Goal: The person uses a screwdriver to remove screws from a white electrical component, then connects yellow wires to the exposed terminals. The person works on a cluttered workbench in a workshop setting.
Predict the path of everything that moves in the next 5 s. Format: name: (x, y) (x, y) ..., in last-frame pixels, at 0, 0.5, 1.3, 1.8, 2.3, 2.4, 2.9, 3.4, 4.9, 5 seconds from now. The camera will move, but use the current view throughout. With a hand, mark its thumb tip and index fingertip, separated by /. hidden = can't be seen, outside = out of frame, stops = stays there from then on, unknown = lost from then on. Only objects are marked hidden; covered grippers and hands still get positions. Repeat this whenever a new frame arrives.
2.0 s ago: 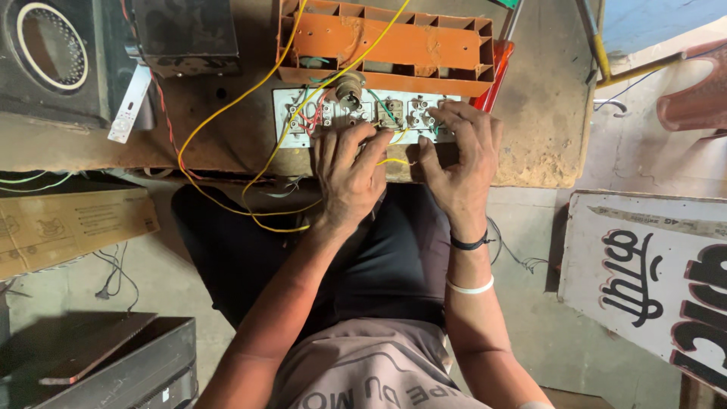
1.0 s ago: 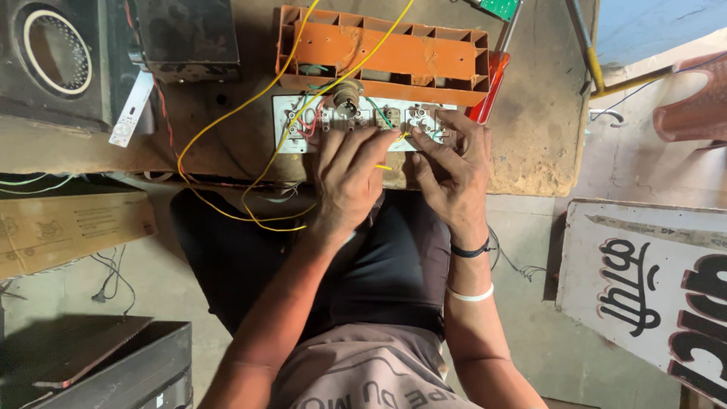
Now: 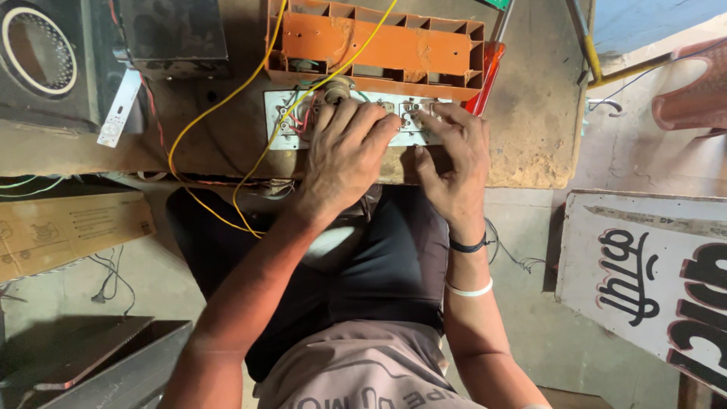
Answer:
left hand: (387, 134)/(395, 119) (387, 136)/(394, 123) (387, 131)/(396, 120) (384, 129)/(391, 114) (385, 143)/(392, 118) (386, 144)/(392, 119) (381, 142)/(390, 120) (385, 154)/(391, 145) (398, 160)/(392, 151) (398, 161)/(391, 151)
right hand: (423, 153)/(424, 116) (427, 151)/(441, 103) (429, 152)/(445, 103) (427, 150)/(443, 101) (425, 151)/(443, 101) (424, 151)/(443, 102) (422, 151)/(441, 103) (407, 157)/(423, 142) (404, 159)/(410, 149) (404, 159)/(409, 150)

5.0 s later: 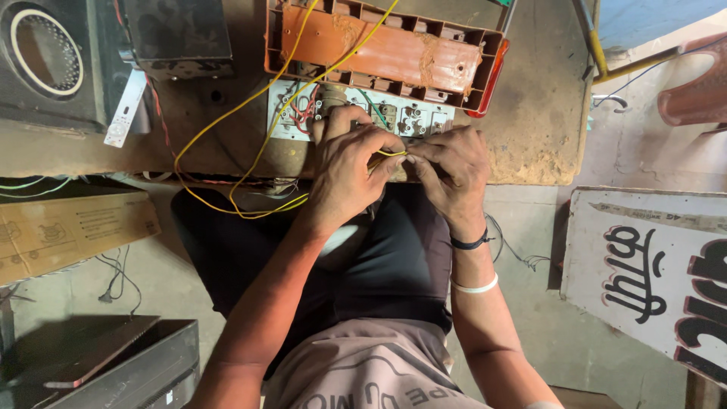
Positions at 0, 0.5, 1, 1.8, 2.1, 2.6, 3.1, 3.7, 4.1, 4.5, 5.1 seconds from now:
left hand: (403, 159)/(396, 150) (399, 162)/(399, 148) (395, 171)/(394, 155) (386, 165)/(387, 161) (380, 165)/(381, 156) (382, 164)/(382, 156) (380, 163)/(380, 154) (392, 166)/(392, 152) (380, 159)/(389, 148) (383, 155)/(384, 143) (379, 153)/(385, 138)
right hand: (409, 157)/(415, 148) (410, 156)/(414, 149) (411, 177)/(412, 166) (406, 160)/(399, 166) (413, 158)/(411, 154) (399, 165)/(401, 156) (403, 166)/(406, 157) (406, 161)/(404, 165) (413, 154)/(401, 168) (402, 161)/(404, 151) (412, 145)/(415, 147)

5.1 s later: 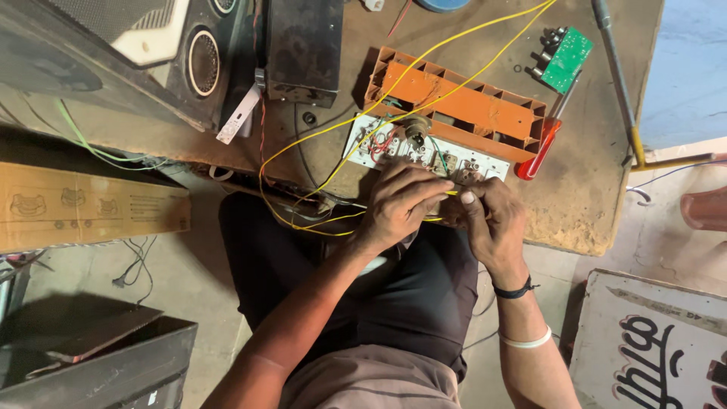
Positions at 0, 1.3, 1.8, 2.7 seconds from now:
right hand: (465, 193)/(466, 195) (465, 193)/(472, 180) (464, 190)/(468, 186) (500, 182)/(507, 172)

